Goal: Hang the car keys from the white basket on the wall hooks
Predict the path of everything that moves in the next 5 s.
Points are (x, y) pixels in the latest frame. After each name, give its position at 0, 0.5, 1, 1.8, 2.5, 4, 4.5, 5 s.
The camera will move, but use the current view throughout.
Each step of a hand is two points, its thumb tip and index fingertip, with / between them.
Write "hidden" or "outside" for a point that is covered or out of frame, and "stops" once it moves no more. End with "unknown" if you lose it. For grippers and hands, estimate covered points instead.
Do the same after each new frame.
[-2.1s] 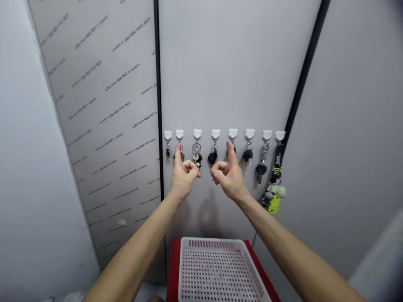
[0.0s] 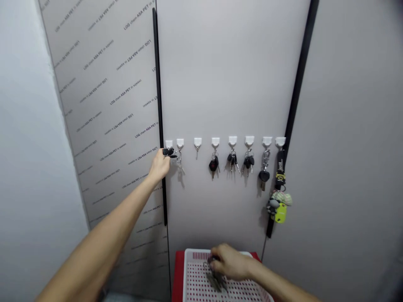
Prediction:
small black-headed key set: (166, 152) (166, 148) (166, 137) (221, 268) stops
key set with two oval black heads: (176, 157) (177, 154) (177, 139) (205, 295) stops
key bunch with yellow-green metal charm: (215, 275) (218, 293) stops
keys with large black fob: (213, 164) (213, 164) (213, 164) (217, 164) (217, 135) hidden hidden hidden
black keys with long silver blades: (232, 161) (232, 161) (232, 161) (232, 161) (230, 139) hidden hidden hidden
black-headed key bunch: (249, 162) (249, 162) (249, 162) (249, 162) hidden (232, 225) hidden hidden
car key with silver clip: (264, 172) (264, 172) (264, 172) (264, 172) (264, 172) (264, 172) (266, 163) (281, 160)
black lanyard keychain with neon tag: (280, 196) (280, 196) (280, 196) (280, 196) (280, 196) (280, 196) (280, 196) (306, 197)
left hand: (166, 159)/(168, 153) (168, 154)/(171, 147) (169, 148)/(172, 139) (222, 182)/(212, 170) (218, 137)/(217, 137) unknown
right hand: (215, 264)/(213, 269) (185, 171)/(183, 167) (181, 146)/(180, 149) (236, 173)/(236, 163) (236, 144)/(231, 144) (242, 225)/(237, 223) (263, 168)/(272, 159) (282, 147)/(275, 148)

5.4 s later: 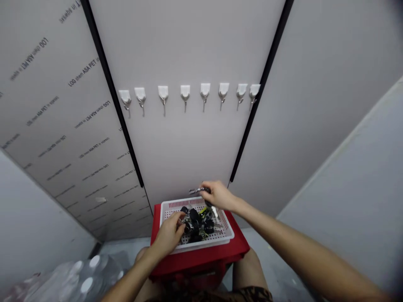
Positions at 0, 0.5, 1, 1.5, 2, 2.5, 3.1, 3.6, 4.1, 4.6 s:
car key with silver clip: (201, 190) hidden hidden hidden hidden (197, 223) (197, 223) (197, 223) (197, 223) (190, 220)
black lanyard keychain with neon tag: (208, 210) (214, 207) (214, 207) (211, 206) (210, 205) (211, 190) (257, 148) (252, 151) (241, 149) (240, 149)
left hand: (183, 225)/(187, 216) (186, 151)/(193, 171) (200, 137)/(208, 163) (206, 212)/(205, 212) (190, 215)/(194, 214) (210, 162)/(208, 156) (258, 143)/(259, 148) (256, 143)/(255, 148) (228, 164)/(227, 157) (185, 220)/(189, 211)
right hand: (202, 192)/(198, 193) (221, 145)/(213, 165) (227, 135)/(222, 158) (207, 195)/(207, 196) (204, 215)/(200, 211) (213, 173)/(211, 177) (263, 98)/(257, 107) (261, 102)/(257, 111) (252, 128)/(250, 126) (194, 226)/(189, 214)

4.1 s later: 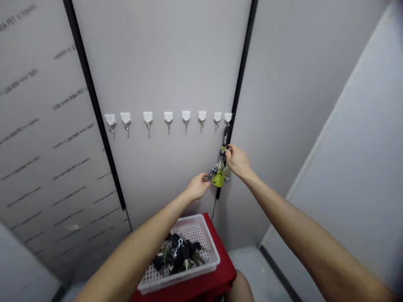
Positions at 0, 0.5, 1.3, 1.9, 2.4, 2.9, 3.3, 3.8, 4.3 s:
black-headed key bunch: hidden hidden hidden (180, 237) (180, 237) (180, 237) (177, 236) (175, 232) (180, 215)
car key with silver clip: (178, 251) (172, 246) (185, 222) (201, 189) (217, 142) (212, 146) stops
left hand: (209, 183)/(208, 176) (167, 246)/(172, 235) (184, 218)/(184, 213) (198, 179)/(197, 173) (214, 173)/(213, 166) (182, 212)/(184, 206) (171, 246)/(174, 238) (180, 236)/(184, 229) (181, 213)/(185, 222)
right hand: (227, 150)/(226, 147) (176, 253)/(172, 239) (187, 210)/(183, 210) (200, 182)/(197, 188) (218, 131)/(213, 135) (200, 195)/(196, 186) (184, 245)/(182, 236) (181, 228)/(182, 231) (183, 213)/(182, 216)

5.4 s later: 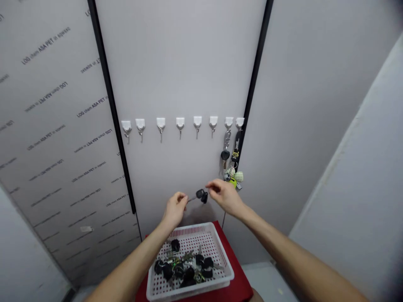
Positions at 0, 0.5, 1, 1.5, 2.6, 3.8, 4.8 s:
black keys with long silver blades: (207, 268) (207, 268) (207, 268) (194, 259) (196, 221) (201, 212) (197, 142)
black-headed key bunch: (201, 195) (211, 136) (212, 143) stops
left hand: (188, 196)/(189, 200) (215, 154)/(214, 145) (193, 232)/(195, 227) (191, 266)/(195, 257) (193, 217)/(193, 216) (193, 212)/(195, 207) (189, 188)/(190, 180)
right hand: (211, 190)/(205, 190) (217, 129)/(214, 127) (206, 233)/(200, 224) (203, 261)/(199, 263) (198, 220)/(197, 221) (202, 205)/(202, 205) (202, 165)/(199, 153)

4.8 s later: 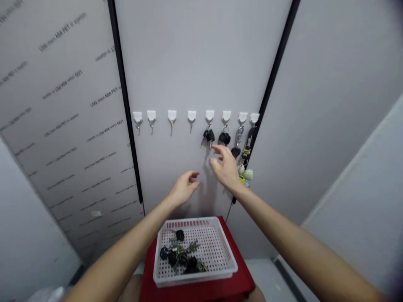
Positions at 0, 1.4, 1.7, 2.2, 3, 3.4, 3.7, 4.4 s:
key bunch with yellow-green metal charm: (183, 253) (193, 224) (195, 218) (194, 212) (189, 139) (190, 144) stops
keys with large black fob: (192, 265) (192, 265) (192, 265) (192, 265) (192, 265) (192, 265) (192, 265) (182, 259)
left hand: (198, 183)/(199, 175) (196, 228)/(198, 228) (190, 217)/(192, 221) (192, 196)/(196, 199) (189, 146)/(192, 137) (183, 193)/(185, 186) (176, 246)/(182, 240) (176, 261)/(182, 250)
right hand: (213, 160)/(210, 147) (195, 205)/(198, 208) (203, 196)/(205, 198) (191, 200)/(190, 203) (192, 127)/(192, 129) (192, 169)/(189, 158) (187, 250)/(182, 239) (184, 269)/(182, 259)

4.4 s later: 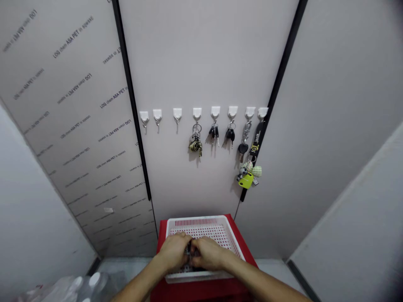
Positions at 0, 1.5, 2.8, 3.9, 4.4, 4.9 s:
keys with large black fob: (190, 254) (195, 226) (194, 243) (197, 244) (177, 136) (178, 138)
left hand: (185, 257)/(190, 246) (193, 218)/(190, 213) (194, 228)/(198, 224) (197, 241)/(201, 225) (176, 131)/(178, 137) (177, 156)/(180, 157)
right hand: (193, 264)/(190, 255) (198, 223)/(195, 223) (200, 217)/(195, 216) (201, 229)/(199, 234) (181, 122)/(179, 124) (185, 146)/(180, 141)

